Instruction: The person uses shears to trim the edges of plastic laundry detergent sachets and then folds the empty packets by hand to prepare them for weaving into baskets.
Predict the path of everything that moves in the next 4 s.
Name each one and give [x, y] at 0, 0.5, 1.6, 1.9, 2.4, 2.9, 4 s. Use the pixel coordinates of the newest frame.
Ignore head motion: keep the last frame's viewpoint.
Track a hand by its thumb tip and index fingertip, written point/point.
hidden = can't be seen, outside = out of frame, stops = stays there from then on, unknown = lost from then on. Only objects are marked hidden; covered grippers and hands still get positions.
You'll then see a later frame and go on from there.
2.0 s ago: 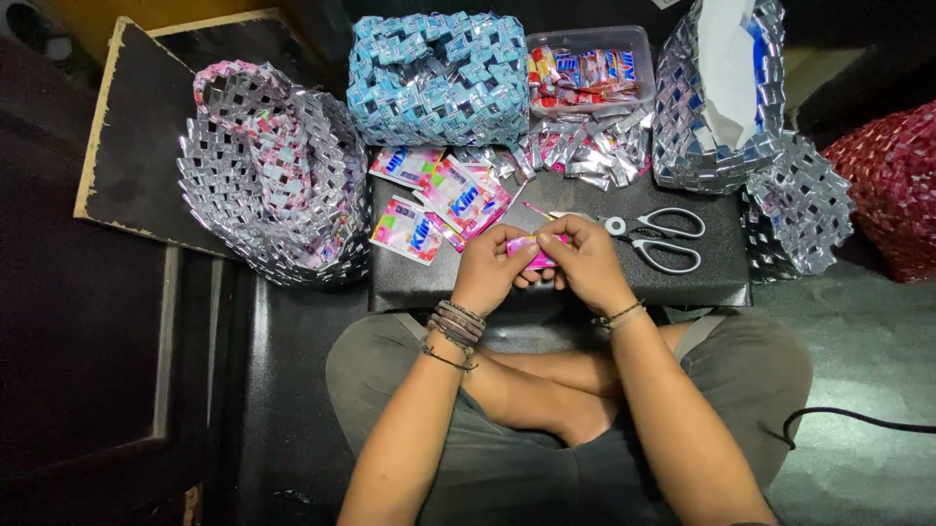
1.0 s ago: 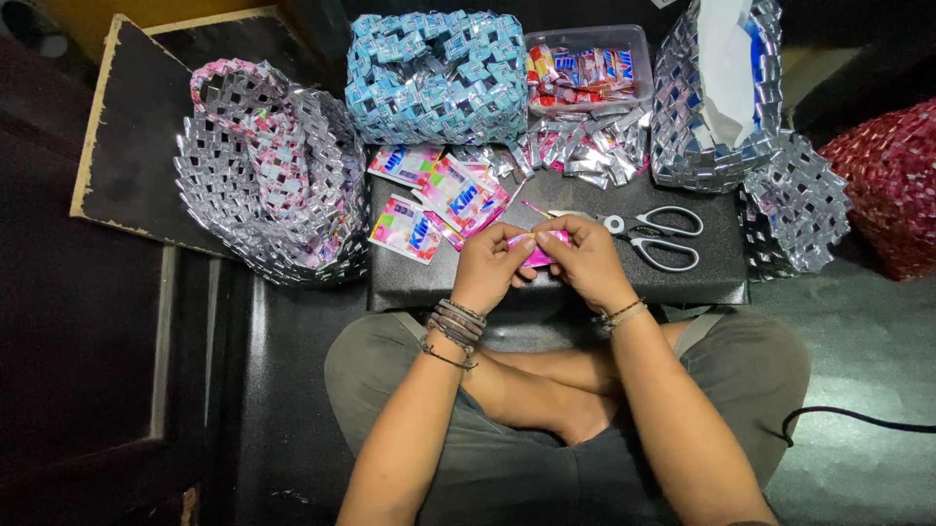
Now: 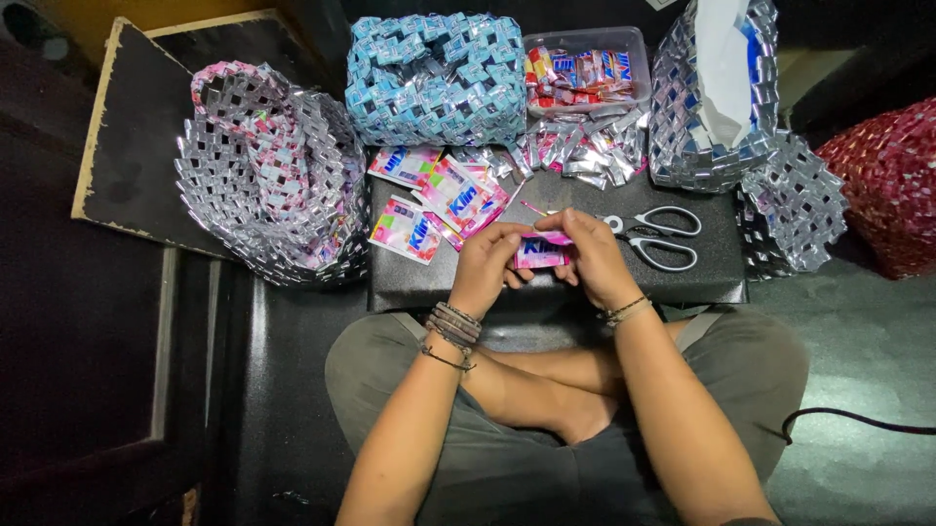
pink Klin detergent sachet: [543, 250] [542, 231] [543, 254] [541, 251] [537, 250] [543, 247] [538, 254]
left hand: [517, 234]/[530, 233] [536, 245]/[528, 241] [517, 246]/[524, 242] [509, 240]/[525, 233] [529, 242]/[530, 236] [535, 246]/[531, 247] [525, 239]/[528, 235]
right hand: [569, 211]/[542, 225] [542, 241]/[545, 248] [560, 244]/[548, 242] [554, 241]/[546, 243] [545, 244]/[538, 232] [549, 239]/[544, 231] [550, 247]/[536, 254]

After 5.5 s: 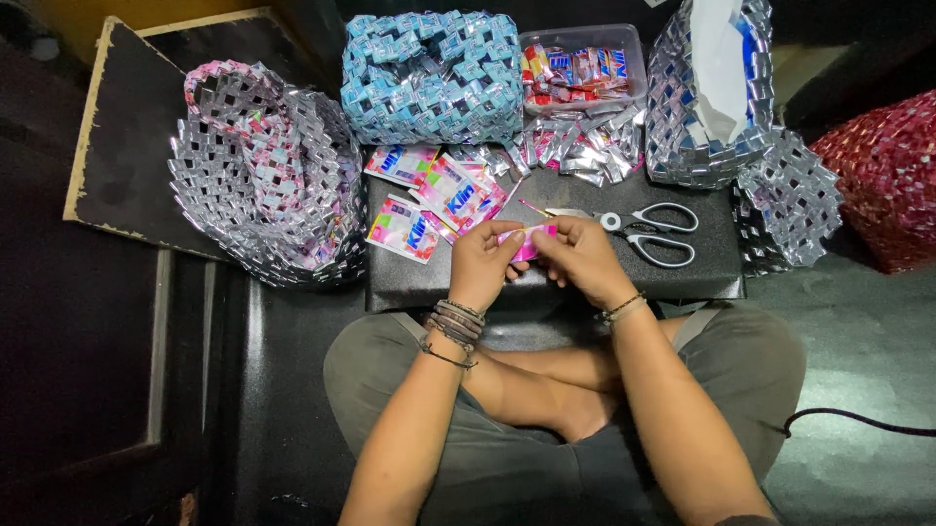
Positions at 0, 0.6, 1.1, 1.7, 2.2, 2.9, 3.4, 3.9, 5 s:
right hand: [534, 234]/[534, 239] [534, 231]/[544, 253] [538, 230]/[544, 251] [540, 228]/[537, 242] [545, 218]/[538, 240] [537, 231]/[535, 236] [540, 231]/[538, 234] [552, 217]/[544, 239] [550, 221]/[542, 240]

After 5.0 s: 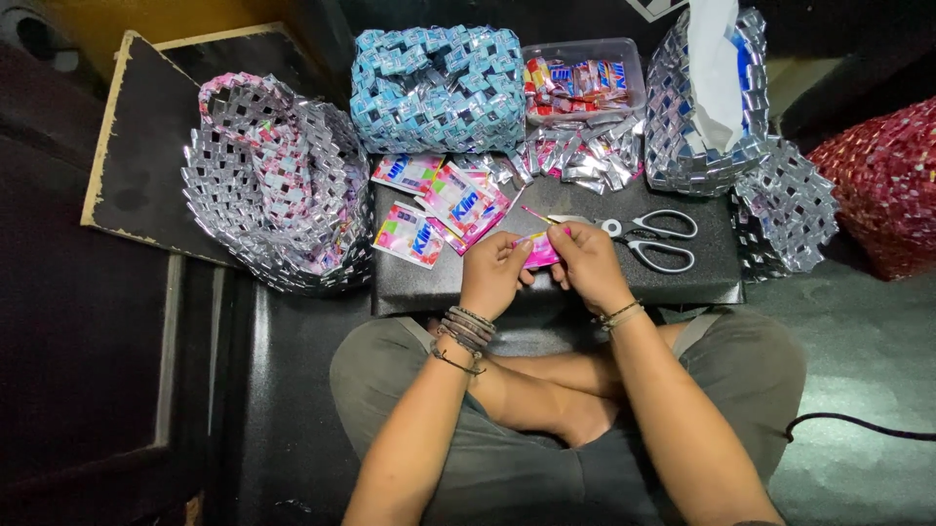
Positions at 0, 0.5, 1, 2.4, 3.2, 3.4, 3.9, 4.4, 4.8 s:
black and grey scissors: [630, 232] [630, 232] [630, 232] [630, 232] [630, 232] [630, 232] [631, 233] [601, 258] [600, 301]
pink Klin detergent sachet: [540, 250] [541, 249] [542, 248] [529, 241] [528, 235] [539, 225] [532, 234] [520, 233] [517, 233]
left hand: [528, 241]/[532, 248] [529, 241]/[530, 249] [522, 240]/[527, 242] [516, 237]/[511, 221] [522, 241]/[505, 204] [525, 239]/[513, 214] [520, 236]/[525, 249] [514, 242]/[514, 250] [506, 235]/[513, 255]
right hand: [552, 227]/[545, 246] [538, 239]/[541, 244] [539, 236]/[542, 249] [555, 232]/[546, 218] [555, 229]/[544, 232] [567, 222]/[556, 237] [650, 250]/[642, 230] [614, 289]/[617, 246] [595, 336]/[595, 294]

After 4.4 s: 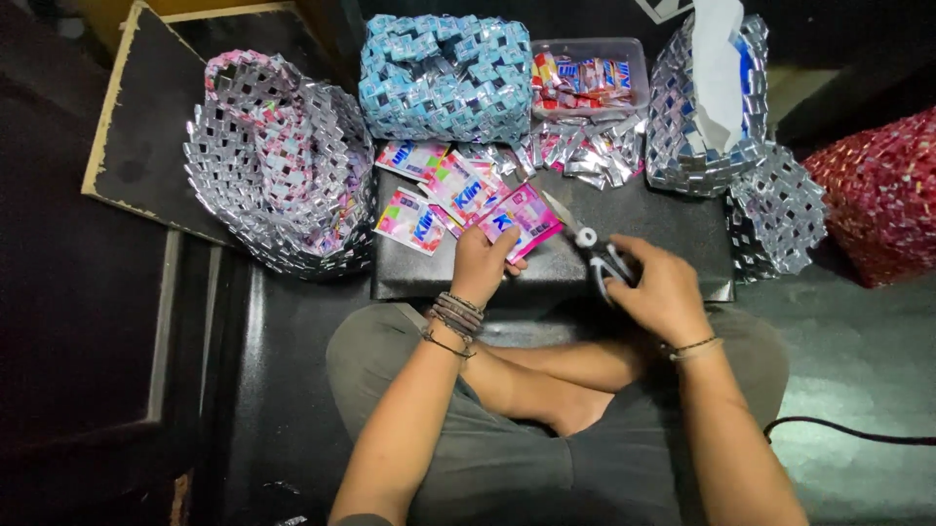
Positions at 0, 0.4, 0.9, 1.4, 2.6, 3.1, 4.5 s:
black and grey scissors: [597, 251] [595, 293] [574, 284] [577, 286] [578, 287] [579, 284] [622, 243]
pink Klin detergent sachet: [519, 224] [516, 223] [523, 227] [528, 230] [533, 235] [530, 251] [523, 232]
left hand: [512, 233]/[512, 241] [505, 225]/[512, 246] [512, 238]/[516, 259] [517, 236]/[522, 261] [522, 239]/[525, 265] [529, 246]/[531, 268] [520, 231]/[518, 224]
right hand: [609, 283]/[614, 240] [589, 327]/[590, 287] [573, 320]/[575, 279] [577, 319]/[577, 283] [578, 315]/[576, 281] [577, 312]/[576, 281] [629, 277]/[648, 240]

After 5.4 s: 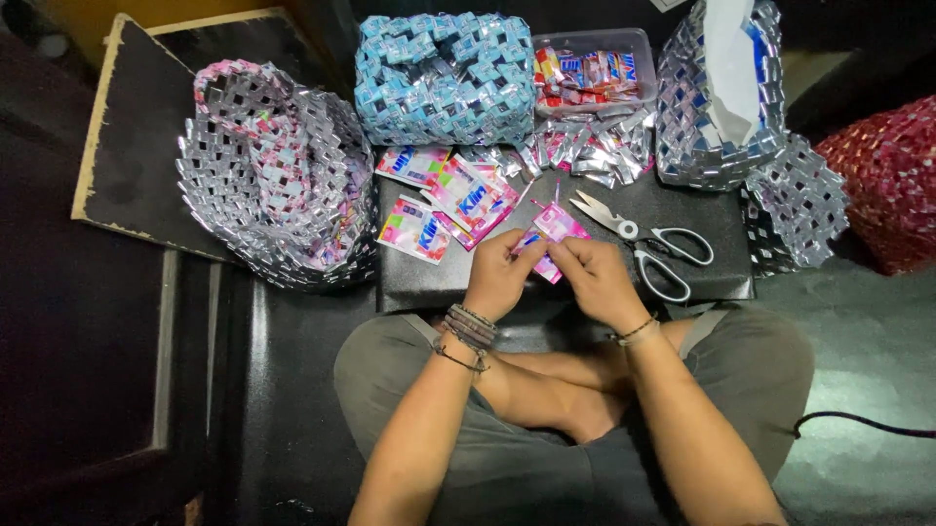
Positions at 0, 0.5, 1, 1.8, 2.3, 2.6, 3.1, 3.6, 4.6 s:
black and grey scissors: [641, 240] [641, 240] [641, 240] [641, 240] [641, 240] [641, 240] [641, 240] [641, 237] [596, 287]
pink Klin detergent sachet: [540, 259] [548, 245] [542, 246] [552, 256] [546, 250] [544, 235] [519, 253] [517, 238] [524, 257]
left hand: [543, 242]/[540, 250] [543, 249]/[540, 242] [514, 225]/[521, 259] [539, 244]/[546, 259] [523, 238]/[531, 242] [529, 234]/[529, 246] [534, 239]/[547, 251] [524, 237]/[540, 254] [543, 262]/[543, 285]
right hand: [555, 246]/[566, 276] [564, 228]/[570, 267] [553, 239]/[558, 267] [562, 251]/[561, 260] [555, 258]/[548, 270] [555, 243]/[550, 259] [520, 298]/[512, 276] [650, 269]/[654, 232] [597, 325]/[588, 285]

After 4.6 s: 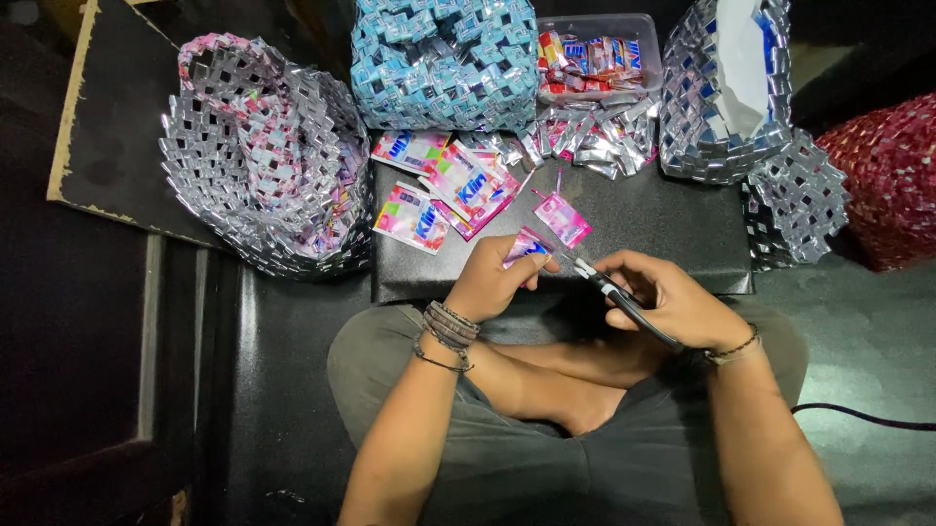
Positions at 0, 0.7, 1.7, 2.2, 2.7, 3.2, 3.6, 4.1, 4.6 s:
black and grey scissors: [598, 281] [597, 277] [593, 275] [645, 255] [595, 283] [594, 280] [656, 231] stops
pink Klin detergent sachet: [526, 248] [530, 251] [544, 260] [536, 250] [538, 257] [538, 258] [537, 250] [552, 249] [557, 246]
left hand: [545, 254]/[545, 277] [553, 257]/[545, 283] [562, 268]/[562, 287] [554, 258]/[559, 269] [559, 265]/[561, 281] [559, 267]/[560, 282] [556, 256]/[559, 267] [565, 260]/[572, 265] [564, 275]/[556, 254]
right hand: [599, 319]/[589, 278] [599, 313]/[593, 280] [593, 306]/[587, 274] [636, 290]/[649, 243] [594, 312]/[589, 275] [595, 313]/[591, 277] [660, 265]/[679, 225] [591, 253]/[585, 236] [579, 254]/[576, 253]

